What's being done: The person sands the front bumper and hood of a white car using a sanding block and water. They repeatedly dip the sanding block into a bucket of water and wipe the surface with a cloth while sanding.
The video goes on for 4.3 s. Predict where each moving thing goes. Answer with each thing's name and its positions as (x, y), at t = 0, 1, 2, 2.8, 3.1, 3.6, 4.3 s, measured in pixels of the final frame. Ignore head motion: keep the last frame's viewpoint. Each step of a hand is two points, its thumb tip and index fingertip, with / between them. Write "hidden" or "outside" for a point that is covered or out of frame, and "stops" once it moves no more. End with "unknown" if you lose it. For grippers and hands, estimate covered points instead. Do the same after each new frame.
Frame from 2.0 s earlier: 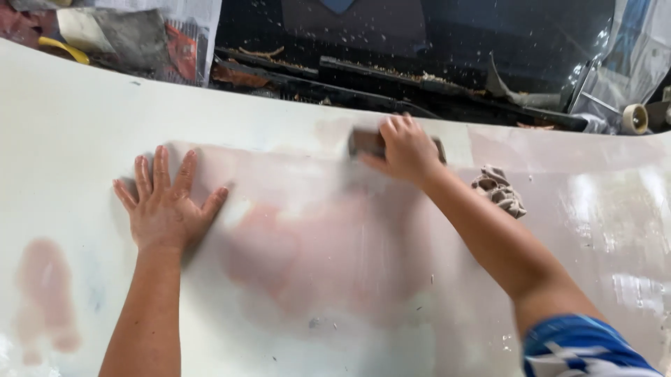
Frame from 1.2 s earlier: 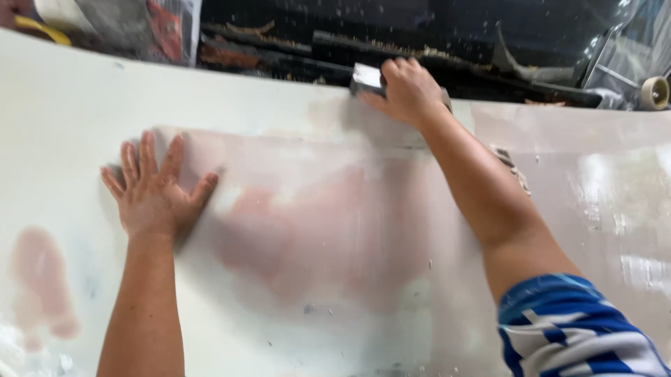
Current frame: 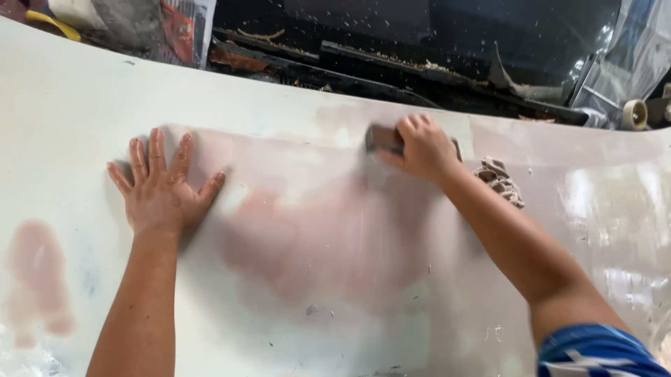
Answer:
brown sanding block: (413, 145) (409, 97) (397, 110) (392, 108) (403, 102) (377, 113) (352, 95)
left hand: (222, 172)/(185, 132) (221, 175)/(183, 133) (207, 173)/(167, 133) (220, 171)/(182, 130) (221, 172)/(184, 132) (224, 170)/(188, 132) (225, 169)/(191, 128)
right hand: (378, 154)/(402, 133) (406, 112)/(391, 69) (367, 121)/(378, 82) (366, 124)/(371, 86) (376, 112)/(387, 80) (351, 126)/(361, 97) (323, 105)/(341, 77)

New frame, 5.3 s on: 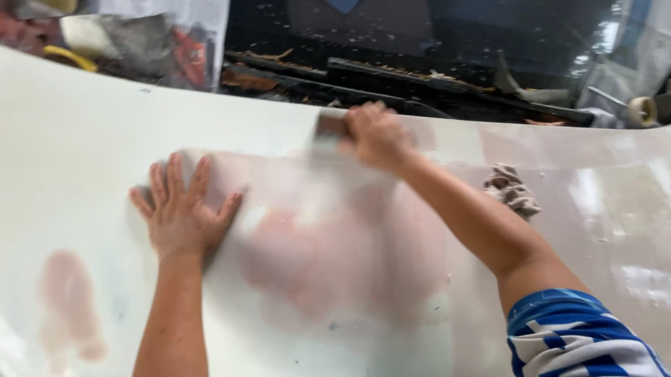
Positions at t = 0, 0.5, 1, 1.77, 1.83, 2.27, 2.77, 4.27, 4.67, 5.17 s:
brown sanding block: (364, 131) (369, 120) (372, 149) (375, 159) (371, 135) (373, 121) (406, 230) (378, 150) (332, 127) (389, 117)
crumpled beige cloth: (511, 192) (511, 192) (511, 192) (511, 192) (511, 192) (511, 192) (511, 192) (469, 148) (524, 183) (525, 184)
left hand: (239, 194)/(203, 157) (242, 193)/(205, 157) (241, 195)/(204, 158) (237, 196)/(200, 159) (237, 196)/(200, 159) (230, 198)/(193, 162) (231, 197)/(191, 163) (390, 154)/(402, 135) (368, 136)/(354, 102) (408, 140)/(417, 107)
right hand: (339, 145)/(352, 111) (339, 136)/(357, 107) (347, 159)/(364, 133) (351, 166)/(369, 144) (347, 154)/(367, 134) (347, 138)/(370, 117) (391, 220)/(398, 205) (466, 148)/(472, 139) (510, 188)/(523, 178) (509, 185)/(524, 177)

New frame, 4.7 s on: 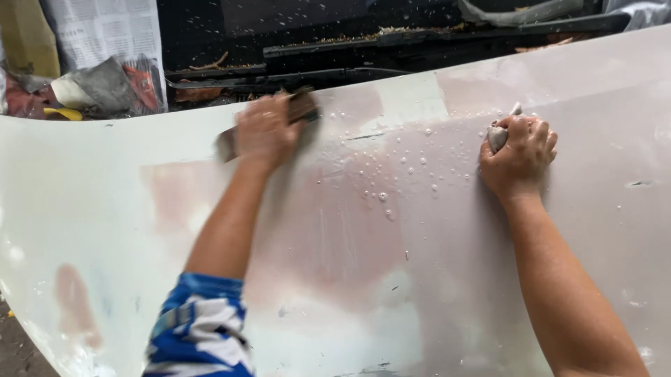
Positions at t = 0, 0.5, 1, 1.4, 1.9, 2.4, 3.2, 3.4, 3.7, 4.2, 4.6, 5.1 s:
brown sanding block: (268, 125) (322, 99) (330, 106) (323, 120) (306, 140) (320, 117) (327, 101) (309, 144) (317, 121) (298, 139) (299, 140) (307, 128)
crumpled beige cloth: (507, 132) (506, 133) (497, 129) (495, 132) (498, 136) (492, 139) (496, 133) (496, 135) (499, 132) (495, 132) (497, 133) (491, 136)
left hand: (307, 124)/(286, 94) (353, 118)/(348, 81) (355, 119)/(352, 82) (362, 128)/(345, 99) (349, 146)/(330, 118) (359, 128)/(338, 99) (365, 114)/(342, 90) (349, 152)/(329, 121) (355, 131)/(332, 102) (339, 148)/(318, 117) (341, 147)/(317, 119) (348, 136)/(325, 112)
right hand: (491, 142)/(503, 127) (488, 139)/(501, 125) (482, 137)/(495, 123) (484, 134)/(496, 121) (483, 140)/(503, 123) (479, 140)/(497, 125) stops

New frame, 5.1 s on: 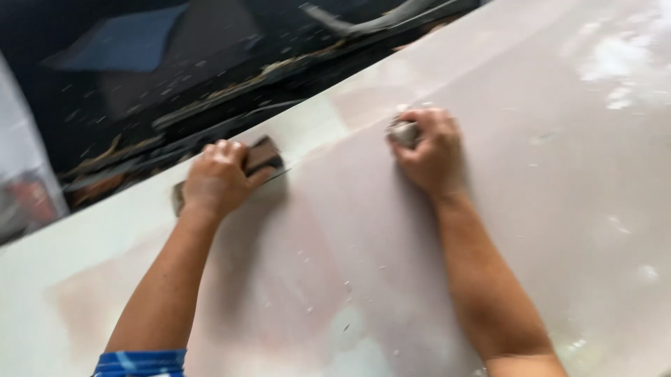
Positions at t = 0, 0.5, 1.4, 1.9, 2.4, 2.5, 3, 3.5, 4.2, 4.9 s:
brown sanding block: (229, 176) (240, 149) (244, 153) (226, 182) (213, 185) (218, 162) (221, 150) (239, 166) (245, 148) (226, 198)
left hand: (273, 171)/(244, 154) (287, 148)/(256, 130) (287, 156)/(254, 140) (268, 179)/(242, 156) (258, 182)/(230, 161) (262, 157)/(231, 138) (262, 149)/(231, 135) (281, 166)/(253, 142) (288, 156)/(259, 140) (273, 194)/(249, 170)

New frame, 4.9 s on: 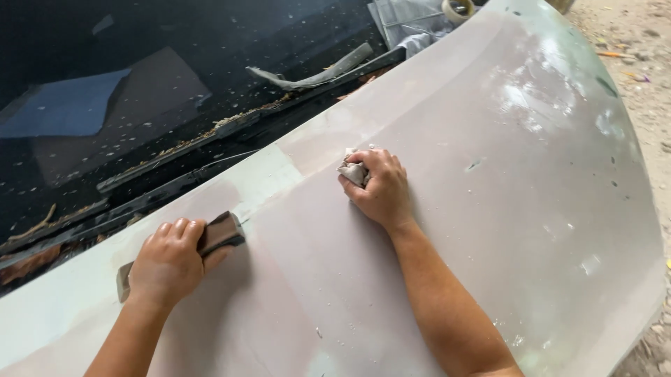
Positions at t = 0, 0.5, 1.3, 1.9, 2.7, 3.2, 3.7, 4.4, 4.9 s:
brown sanding block: (180, 257) (185, 231) (168, 262) (190, 207) (203, 213) (207, 190) (213, 195) (212, 213) (210, 199)
left hand: (231, 246)/(204, 224) (232, 225)/(201, 204) (216, 253)/(187, 231) (234, 203)/(203, 193) (248, 211)/(217, 193) (251, 190)/(220, 177) (256, 197)/(225, 176) (259, 205)/(227, 187) (254, 197)/(220, 183)

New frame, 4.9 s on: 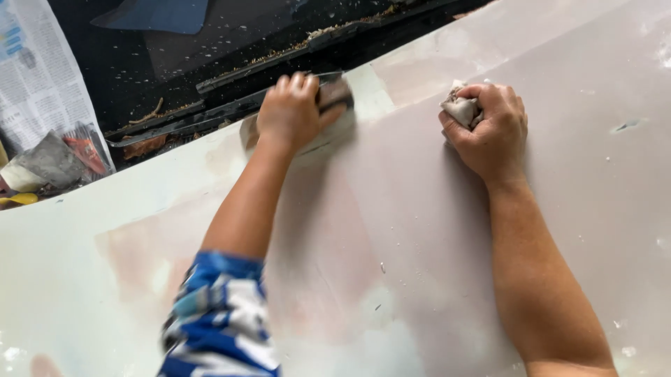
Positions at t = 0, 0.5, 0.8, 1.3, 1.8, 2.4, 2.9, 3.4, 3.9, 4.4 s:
brown sanding block: (297, 113) (270, 107) (247, 151) (236, 121) (234, 122) (220, 172) (219, 184) (242, 149) (268, 120) (276, 112)
left hand: (340, 118)/(309, 97) (311, 117)/(280, 91) (290, 146)/(260, 124) (281, 123)/(249, 104) (277, 129)/(247, 111) (263, 171)/(235, 147) (263, 190)/(236, 164) (287, 140)/(257, 121) (310, 131)/(280, 116) (320, 118)/(291, 97)

